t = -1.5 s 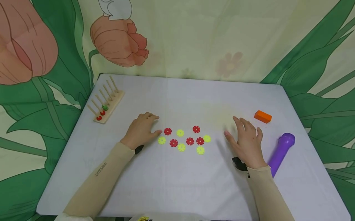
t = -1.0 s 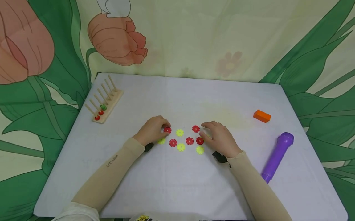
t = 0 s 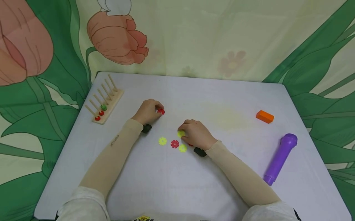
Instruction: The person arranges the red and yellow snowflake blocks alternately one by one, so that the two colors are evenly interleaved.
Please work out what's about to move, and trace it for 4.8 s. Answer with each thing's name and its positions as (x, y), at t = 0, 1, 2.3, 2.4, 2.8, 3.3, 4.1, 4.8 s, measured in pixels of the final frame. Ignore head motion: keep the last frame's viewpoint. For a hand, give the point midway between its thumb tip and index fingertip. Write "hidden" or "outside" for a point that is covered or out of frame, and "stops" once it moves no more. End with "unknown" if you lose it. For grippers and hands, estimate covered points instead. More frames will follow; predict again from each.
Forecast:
yellow snowflake block: (181, 133) (171, 113) (169, 108) (169, 108) (168, 108) (169, 108) (168, 109) hidden
red snowflake block: (198, 130) (198, 130) (198, 130) (198, 130) (200, 129) (184, 117) (174, 109) (175, 108)
left hand: (163, 112) (162, 109) (173, 110) (173, 110) (172, 109) (172, 109) (173, 109) (179, 108)
right hand: (182, 135) (172, 114) (192, 126) (195, 129) (200, 131) (185, 118) (175, 109) (180, 117)

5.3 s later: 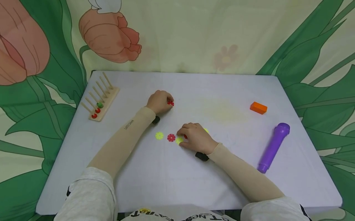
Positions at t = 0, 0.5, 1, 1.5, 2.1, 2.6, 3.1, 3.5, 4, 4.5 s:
yellow snowflake block: (179, 141) (181, 134) (180, 118) (177, 107) stops
red snowflake block: (188, 136) (188, 136) (188, 136) (188, 136) (188, 136) (188, 136) (188, 136) (189, 135) (189, 119) (185, 108)
left hand: (174, 104) (174, 104) (174, 104) (174, 104) (174, 104) (180, 103) stops
right hand: (181, 141) (182, 134) (182, 119) (178, 107) (178, 104) (182, 102) (188, 131) (190, 136) (189, 121) (186, 108)

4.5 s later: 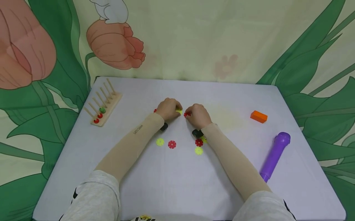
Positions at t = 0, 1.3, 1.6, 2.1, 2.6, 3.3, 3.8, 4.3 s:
yellow snowflake block: (205, 140) (205, 140) (205, 139) (206, 135) (197, 120) (193, 113) stops
left hand: (183, 112) (190, 113) (189, 112) (189, 112) (189, 112) (189, 112) (192, 112) (195, 111)
right hand: (188, 115) (195, 127) (203, 140) (206, 137) (198, 121) (193, 112) (197, 120) (174, 146)

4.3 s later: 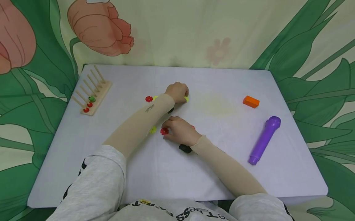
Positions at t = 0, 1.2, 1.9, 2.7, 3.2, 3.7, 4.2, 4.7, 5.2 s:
red snowflake block: (164, 131) (190, 111) (192, 101) stops
yellow snowflake block: (153, 130) (153, 130) (153, 130) hidden hidden (160, 131) (169, 128) (189, 119) (199, 105)
left hand: (188, 99) (188, 99) (189, 100) (194, 100) stops
right hand: (166, 134) (191, 112) (193, 101) (192, 109) (159, 128) (163, 132) (171, 129) (189, 120) (200, 105)

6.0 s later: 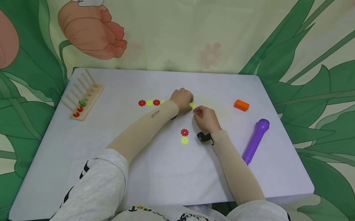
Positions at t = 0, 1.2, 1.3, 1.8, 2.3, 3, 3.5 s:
red snowflake block: (185, 132) (201, 115) (201, 112) (200, 105) stops
yellow snowflake block: (185, 141) (185, 141) (185, 141) (185, 141) (185, 141) (192, 138) (209, 112)
left hand: (192, 105) (197, 106) (197, 106) (197, 105) (202, 105) (205, 105) (205, 106)
right hand: (195, 114) (203, 115) (203, 112) (202, 105) (201, 119) (192, 140) (211, 112)

